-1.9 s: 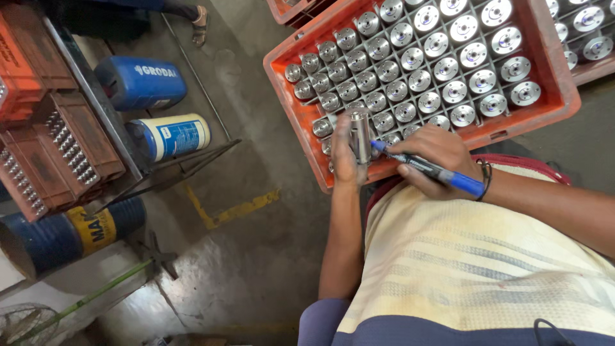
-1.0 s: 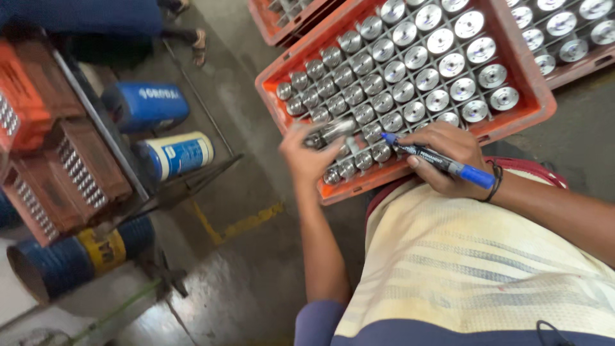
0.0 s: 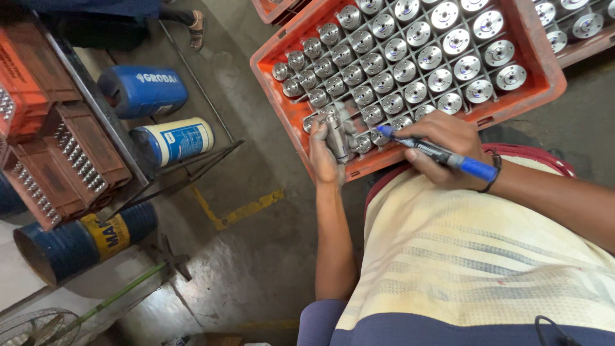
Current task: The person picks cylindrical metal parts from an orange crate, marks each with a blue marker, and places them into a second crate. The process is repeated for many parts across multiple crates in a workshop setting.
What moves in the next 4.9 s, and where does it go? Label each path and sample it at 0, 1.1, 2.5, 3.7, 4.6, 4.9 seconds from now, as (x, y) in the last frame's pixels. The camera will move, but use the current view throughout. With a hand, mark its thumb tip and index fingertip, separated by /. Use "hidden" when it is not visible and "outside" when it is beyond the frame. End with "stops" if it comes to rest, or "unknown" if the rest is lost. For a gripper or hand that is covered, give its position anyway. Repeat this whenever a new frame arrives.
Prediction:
blue marker: (437, 154) (464, 139) (472, 113) (470, 112) (466, 114) (462, 116)
metal cylinder: (310, 124) (310, 124) (310, 124) (330, 115) hidden hidden
left hand: (320, 124)/(337, 110) (370, 120)/(352, 108) (254, 25)/(266, 7) (300, 102)/(325, 89) (249, 57)/(251, 55) (301, 97)/(284, 88)
right hand: (407, 151)/(401, 136) (432, 135)/(428, 119) (443, 105)/(442, 90) (442, 104)/(440, 90) (438, 108)/(436, 93) (435, 110)/(434, 94)

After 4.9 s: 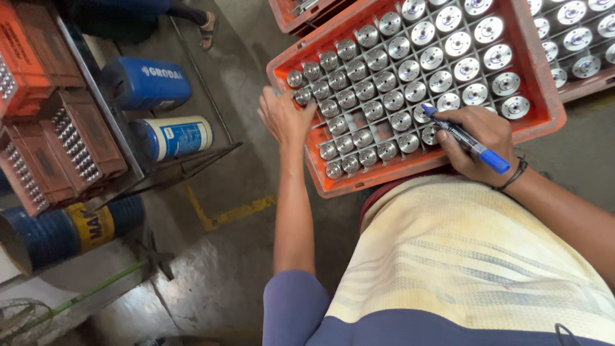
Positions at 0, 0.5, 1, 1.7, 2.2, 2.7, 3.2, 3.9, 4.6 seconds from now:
blue marker: (466, 139) (467, 138) (418, 179) (442, 166) (450, 160) (432, 168) (435, 159) (433, 155) (444, 147)
metal cylinder: (303, 96) (338, 142) (364, 138) (349, 129) (355, 117) stops
metal cylinder: (347, 99) (347, 99) (347, 99) (347, 99) (322, 106) (369, 129) (341, 108) (347, 99) (347, 99)
metal cylinder: (337, 81) (337, 81) (337, 81) (337, 81) (337, 81) (337, 81) (337, 81) (316, 91) (357, 119)
left hand: (310, 106)/(295, 96) (314, 129)/(341, 117) (334, 132)/(365, 121) (357, 135)/(344, 119) (327, 111)/(313, 91) (354, 114)/(368, 107) (353, 114)/(338, 97) (319, 95)/(314, 78) (341, 102)/(362, 99)
right hand: (441, 132)/(442, 116) (441, 131)/(441, 116) (395, 182)/(388, 168) (417, 161)/(412, 145) (418, 158)/(414, 142) (401, 172)/(395, 157) (409, 157)/(404, 139) (406, 154)/(402, 138) (417, 142)/(414, 125)

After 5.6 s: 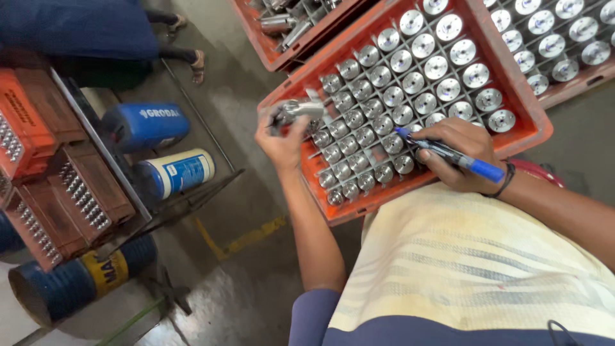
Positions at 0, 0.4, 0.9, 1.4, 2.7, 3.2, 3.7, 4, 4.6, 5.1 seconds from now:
blue marker: (450, 155) (414, 189) (420, 171) (425, 163) (414, 164) (418, 162) (399, 189) (405, 171) (409, 167) (398, 169)
metal cylinder: (298, 112) (357, 136) (326, 124) (328, 111) stops
metal cylinder: hidden hidden hidden hidden hidden (300, 129) (343, 140) (344, 143) (312, 120) (312, 120)
metal cylinder: hidden hidden hidden hidden hidden hidden hidden hidden (320, 138) (344, 138)
left hand: (305, 113)/(295, 97) (339, 119)/(363, 111) (333, 118)/(331, 111) (314, 110)/(294, 106) (307, 113)/(296, 112) (308, 131)/(291, 124) (326, 130)/(339, 119) (334, 134)/(339, 121) (328, 143)/(309, 136) (328, 128)/(339, 117)
right hand: (418, 155)/(413, 140) (392, 179)/(383, 166) (396, 171)/(388, 157) (400, 162)/(394, 146) (389, 167)/(381, 152) (393, 161)/(387, 146) (378, 182)/(369, 170) (381, 179)/(371, 165) (386, 168)/(379, 154) (376, 179)/(367, 165)

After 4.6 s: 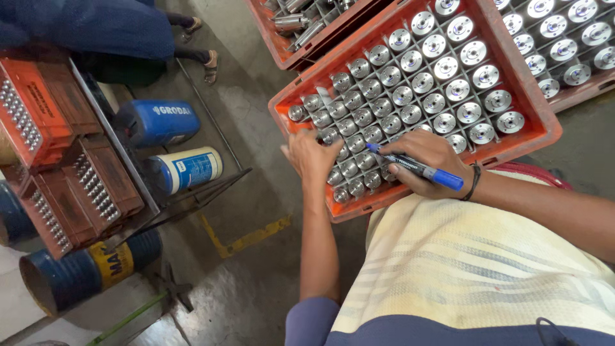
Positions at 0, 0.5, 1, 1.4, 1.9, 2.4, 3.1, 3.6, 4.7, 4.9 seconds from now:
blue marker: (415, 166) (404, 168) (408, 182) (419, 165) (418, 170) (412, 177) (443, 156) (481, 170) (444, 206) (456, 201)
metal cylinder: (328, 136) (352, 136) (350, 144) (321, 138) (331, 134) hidden hidden hidden hidden hidden
metal cylinder: (296, 112) (296, 112) (296, 112) (296, 112) (287, 124) (359, 137) (330, 96) stops
metal cylinder: (341, 194) (341, 194) (341, 194) (341, 194) (341, 194) (341, 194) (341, 194) (339, 194) (374, 170) (367, 155)
left hand: (336, 142)/(317, 134) (336, 127)/(348, 116) (340, 135)/(348, 125) (329, 137)/(315, 125) (284, 121)/(283, 109) (347, 120)/(356, 112) (325, 108)/(317, 99) (346, 197)/(332, 188) (364, 158)/(372, 145) (378, 156)/(374, 141)
right hand: (393, 167)/(385, 152) (382, 177)/(374, 162) (390, 180)/(380, 167) (396, 164)/(389, 149) (394, 170)/(386, 155) (394, 175)/(386, 163) (419, 151)/(414, 135) (448, 160)/(445, 149) (414, 209)/(408, 197) (424, 196)/(420, 184)

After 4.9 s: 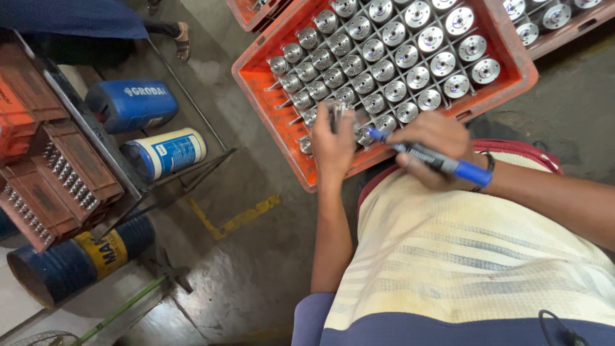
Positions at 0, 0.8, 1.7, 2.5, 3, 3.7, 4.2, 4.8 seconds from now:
blue marker: (430, 159) (439, 148) (398, 183) (421, 159) (408, 172) (434, 148) (426, 159) (430, 168)
metal cylinder: (338, 117) (356, 116) (356, 116) (356, 116) hidden hidden hidden hidden
metal cylinder: hidden (321, 158) (335, 148) hidden hidden hidden hidden hidden
metal cylinder: hidden hidden hidden (328, 147) (348, 136) hidden hidden hidden
metal cylinder: hidden hidden hidden hidden hidden (350, 141) (359, 124) (351, 134)
left hand: (352, 118)/(348, 103) (330, 158)/(311, 146) (328, 135)/(332, 120) (335, 151)/(333, 131) (333, 125)/(339, 116) (372, 139)/(354, 130) (340, 111)/(357, 101) (334, 120)/(345, 107)
right hand: (398, 156)/(393, 144) (408, 144)/(403, 130) (377, 183)/(369, 172) (391, 161)/(385, 149) (383, 175)/(376, 163) (407, 145)/(403, 130) (398, 166)/(392, 152) (406, 162)/(401, 150)

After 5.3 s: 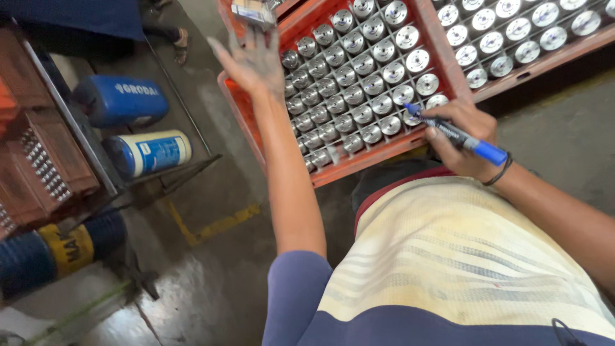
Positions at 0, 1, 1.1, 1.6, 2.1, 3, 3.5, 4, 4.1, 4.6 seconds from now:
blue marker: (456, 136) (431, 129) (434, 122) (400, 146) (401, 136) (419, 106) (402, 137) (413, 121) (421, 113) (431, 109)
metal cylinder: hidden (305, 109) (305, 109) (330, 111) (337, 111) hidden hidden hidden hidden hidden
metal cylinder: hidden hidden hidden hidden hidden (320, 94) (344, 98) (329, 107) (319, 106) (329, 92)
left hand: (219, 46)/(238, 21) (327, 107)/(299, 97) (327, 109)/(298, 97) (310, 101)/(326, 89) (332, 105)/(331, 93) (332, 97)/(313, 88) (325, 83)/(348, 75) (319, 94)/(329, 89) (311, 93)/(319, 89) (351, 91)/(331, 81)
right hand: (431, 128)/(429, 115) (405, 126)/(399, 114) (405, 122)/(399, 108) (379, 139)/(369, 126) (375, 141)/(367, 128) (392, 109)/(387, 92) (381, 132)/(372, 119) (388, 126)/(381, 111) (394, 116)/(389, 101) (404, 109)/(400, 93)

